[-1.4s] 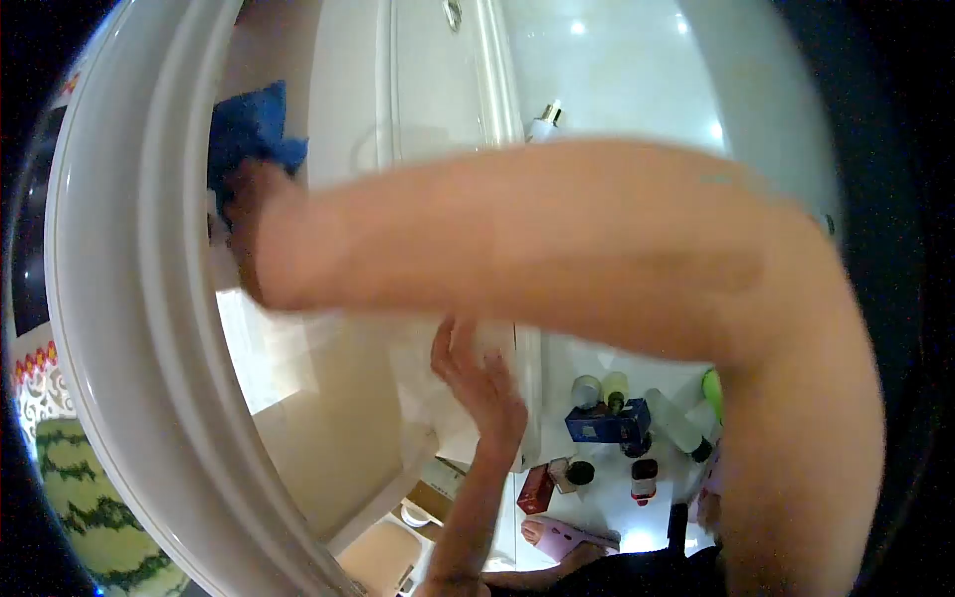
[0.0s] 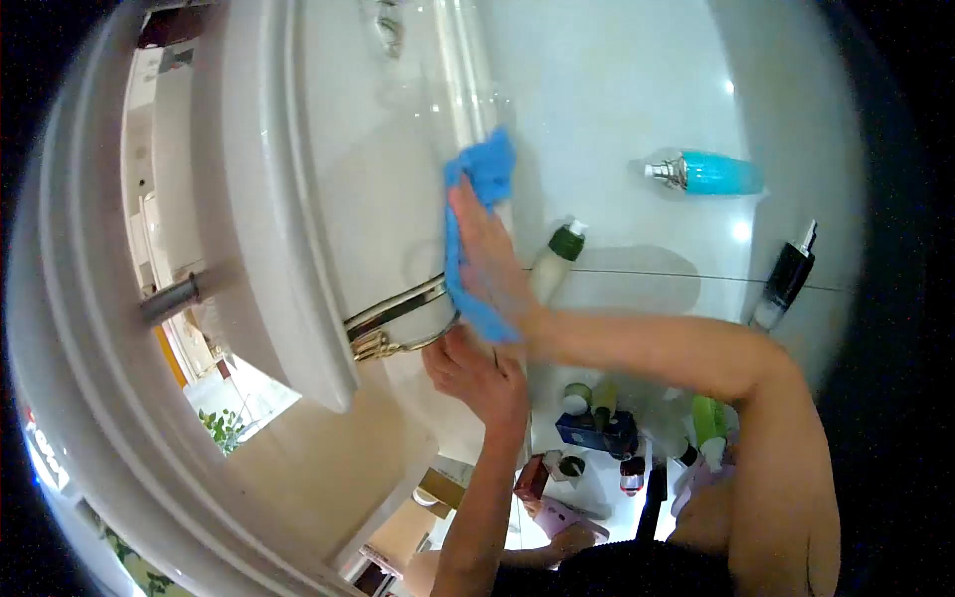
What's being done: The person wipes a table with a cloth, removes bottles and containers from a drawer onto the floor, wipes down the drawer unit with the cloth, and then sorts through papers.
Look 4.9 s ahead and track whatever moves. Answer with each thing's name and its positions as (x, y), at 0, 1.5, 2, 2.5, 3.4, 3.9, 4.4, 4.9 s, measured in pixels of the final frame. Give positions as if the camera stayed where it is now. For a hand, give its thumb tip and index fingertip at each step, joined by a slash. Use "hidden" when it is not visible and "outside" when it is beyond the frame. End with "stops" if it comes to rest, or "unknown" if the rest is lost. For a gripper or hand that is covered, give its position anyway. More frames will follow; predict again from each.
blue cleaning cloth: (475, 209) (314, 132) (407, 250) (457, 252) (424, 294) (321, 310) (343, 274) (417, 322)
left hand: (506, 340)/(449, 327) (499, 345)/(464, 332) (510, 351)/(467, 336) (518, 344)/(463, 337) (490, 323)/(458, 311) (466, 386)/(435, 365) (463, 392)/(438, 368) (437, 415)/(427, 397)
right hand: (434, 278)/(434, 192) (287, 196)/(288, 75) (414, 276)/(427, 195) (447, 324)/(435, 270) (427, 342)/(418, 325) (365, 346)/(327, 344) (339, 318)/(321, 291) (420, 387)/(408, 359)

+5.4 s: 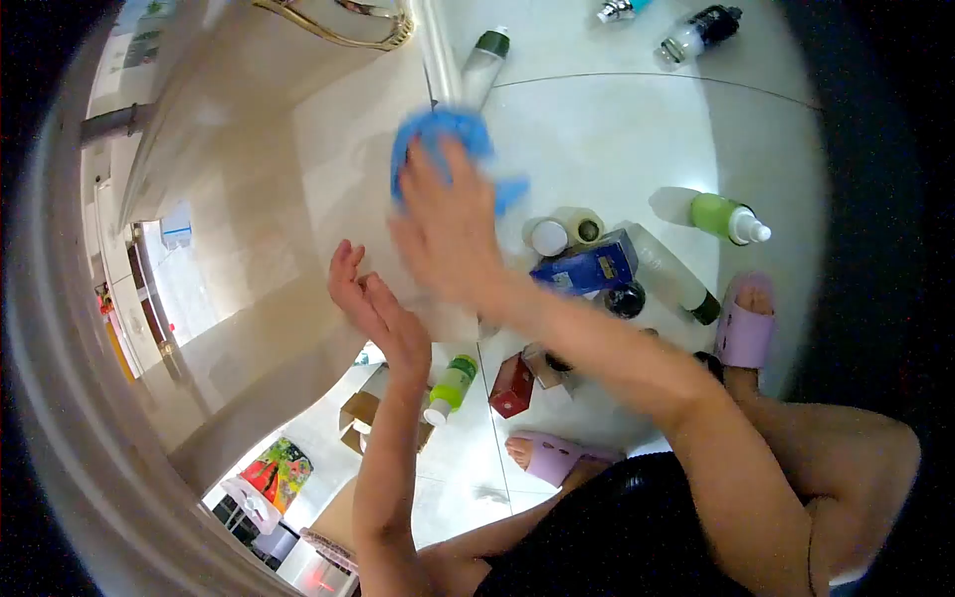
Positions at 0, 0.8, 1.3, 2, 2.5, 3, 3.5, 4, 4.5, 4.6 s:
blue cleaning cloth: (443, 149) (488, 284) (309, 137) (218, 66) outside hidden (39, 407) outside hidden hidden
left hand: (367, 278)/(355, 251) (365, 280)/(361, 245) (315, 331)/(313, 280) (398, 252)/(369, 230) (394, 255)/(375, 228) (447, 350)/(434, 325) unknown
right hand: (397, 197)/(402, 152) (441, 366)/(458, 308) (318, 215)/(309, 197) (181, 134)/(168, 121) (227, 28)/(223, 19) outside unknown

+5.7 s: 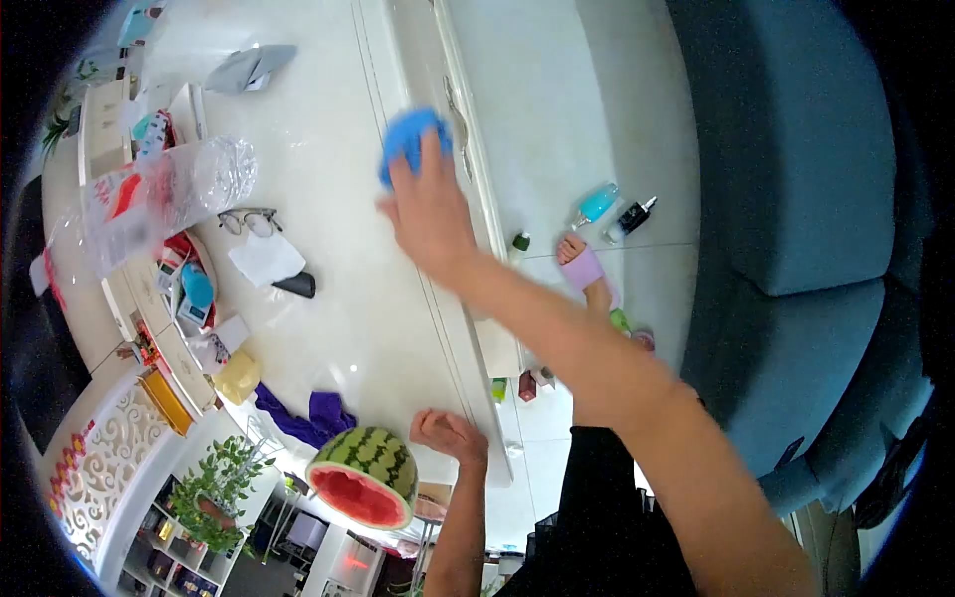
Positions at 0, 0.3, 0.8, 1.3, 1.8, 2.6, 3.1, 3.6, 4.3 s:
blue cleaning cloth: (413, 142) (426, 175) outside outside outside outside outside (289, 81) (366, 86)
left hand: (446, 415)/(440, 413) (447, 414)/(441, 412) (338, 102)/(346, 84) (365, 57)/(356, 61) (384, 56)/(359, 53) outside outside (316, 26)/(282, 70) (404, 54)/(387, 65)
right hand: (384, 209)/(398, 160) (402, 224)/(413, 193) (334, 33)/outside outside outside outside outside (234, 64)/(228, 90) outside

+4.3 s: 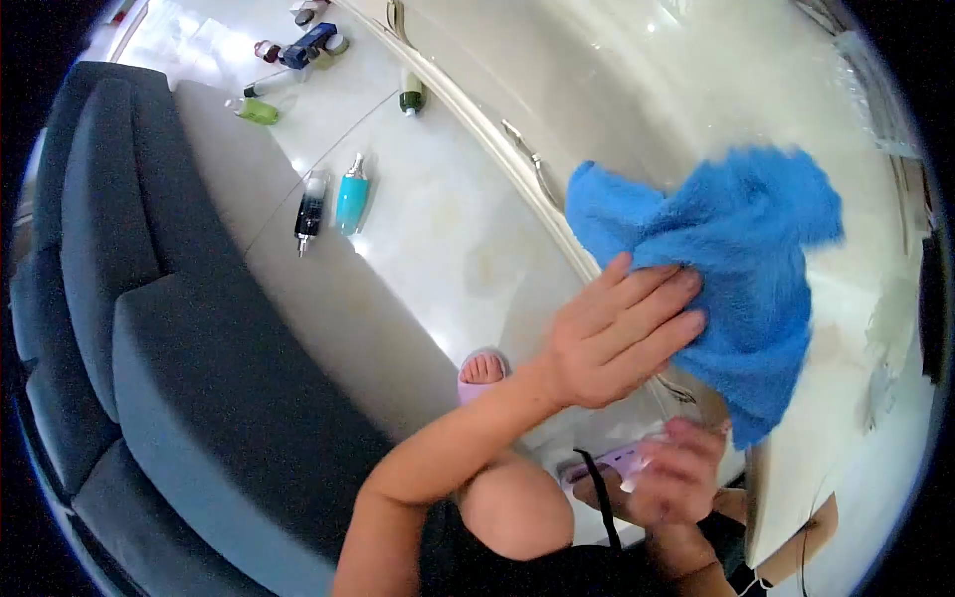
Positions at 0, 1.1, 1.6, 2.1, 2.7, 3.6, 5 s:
blue cleaning cloth: (724, 261) (552, 73) (472, 54) (420, 57) (489, 94) (528, 177) outside
left hand: (672, 336)/(699, 312) (569, 102)/(570, 98) (466, 54)/(455, 36) (477, 72)/(481, 67) (528, 130)/(481, 99) (557, 197)/(541, 174) outside
right hand: (638, 489)/(638, 483) (698, 305)/(692, 296) (703, 304)/(697, 302) (694, 282)/(696, 278) (685, 280)/(686, 269) (691, 283)/(689, 263) (703, 320)/(696, 312)

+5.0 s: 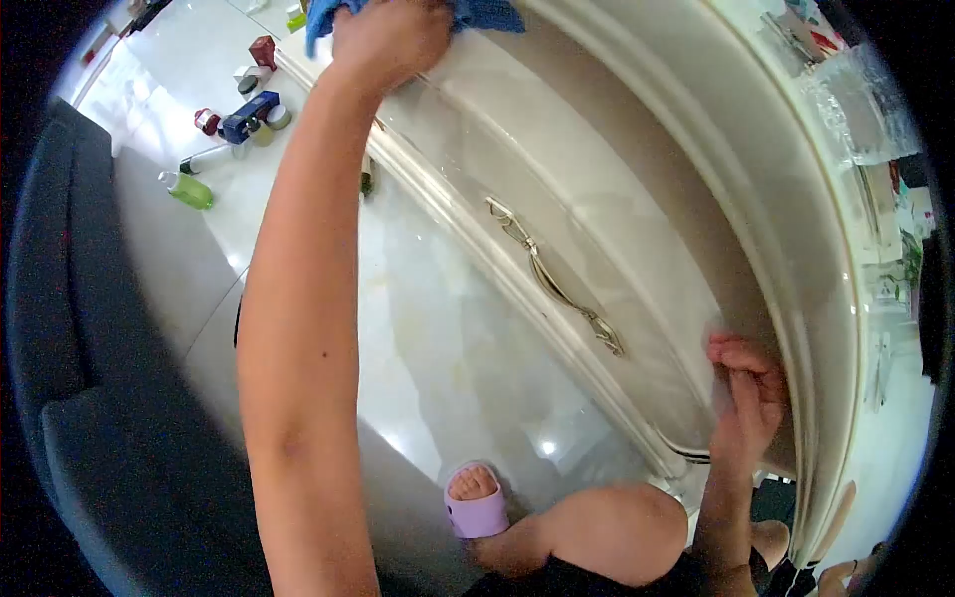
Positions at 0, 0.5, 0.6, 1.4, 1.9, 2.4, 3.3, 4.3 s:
blue cleaning cloth: (448, 15) (448, 68) (424, 78) (546, 313) (524, 220) (485, 253) (617, 394) (769, 322)
left hand: (459, 37)/(447, 35) (493, 77)/(471, 42) (501, 95)/(449, 48) (615, 363)/(613, 348) (615, 299)/(595, 273) (555, 288)/(533, 267) (664, 436)/(676, 424) (797, 362)/(797, 340)
right hand: (732, 369)/(723, 363) (772, 372)/(770, 364) (769, 373)/(767, 364) (772, 384)/(770, 366) (764, 392)/(754, 380) (762, 400)/(756, 387) (774, 402)/(776, 384) (754, 396)/(791, 335)

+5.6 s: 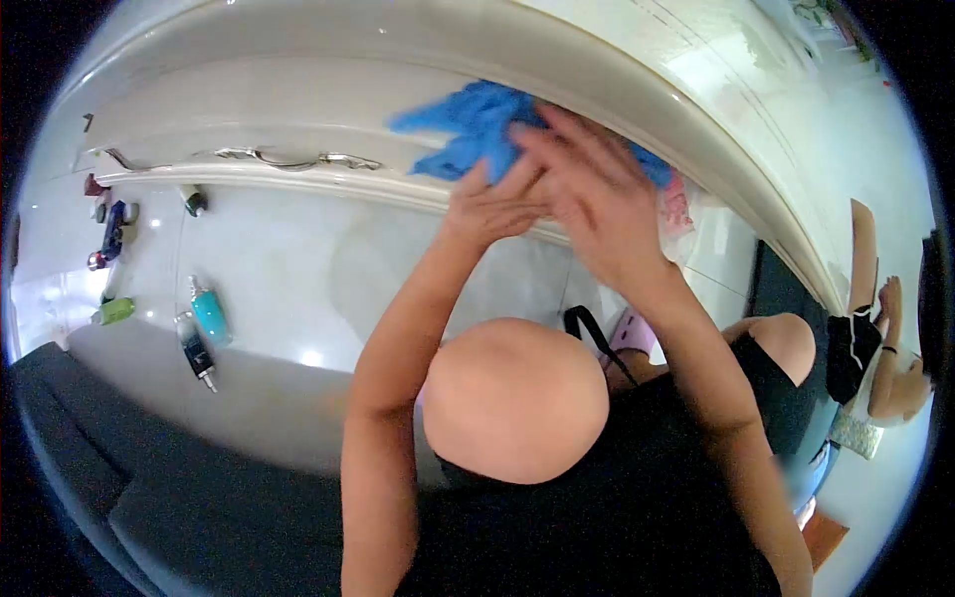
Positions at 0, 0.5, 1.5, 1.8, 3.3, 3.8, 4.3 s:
blue cleaning cloth: (485, 131) (411, 106) (422, 208) (594, 235) (823, 195) stops
clear plastic bag with contents: (675, 209) (675, 209) (675, 209) (675, 209) (688, 291) (735, 276) (735, 276)
white printed paper: hidden hidden hidden hidden (713, 248) (615, 213) (605, 246)
left hand: (549, 184)/(566, 165) (455, 152)/(412, 141) (468, 239)/(447, 212) (540, 282)/(551, 263) (754, 335)/(763, 318) (605, 178)/(599, 142) (557, 192)/(531, 193)
right hand: (561, 175)/(534, 132) (450, 169)/(436, 94) (414, 221)/(397, 194) (573, 247)/(561, 233) (695, 299)/(707, 275) (710, 280)/(712, 258) (655, 219)/(646, 221)

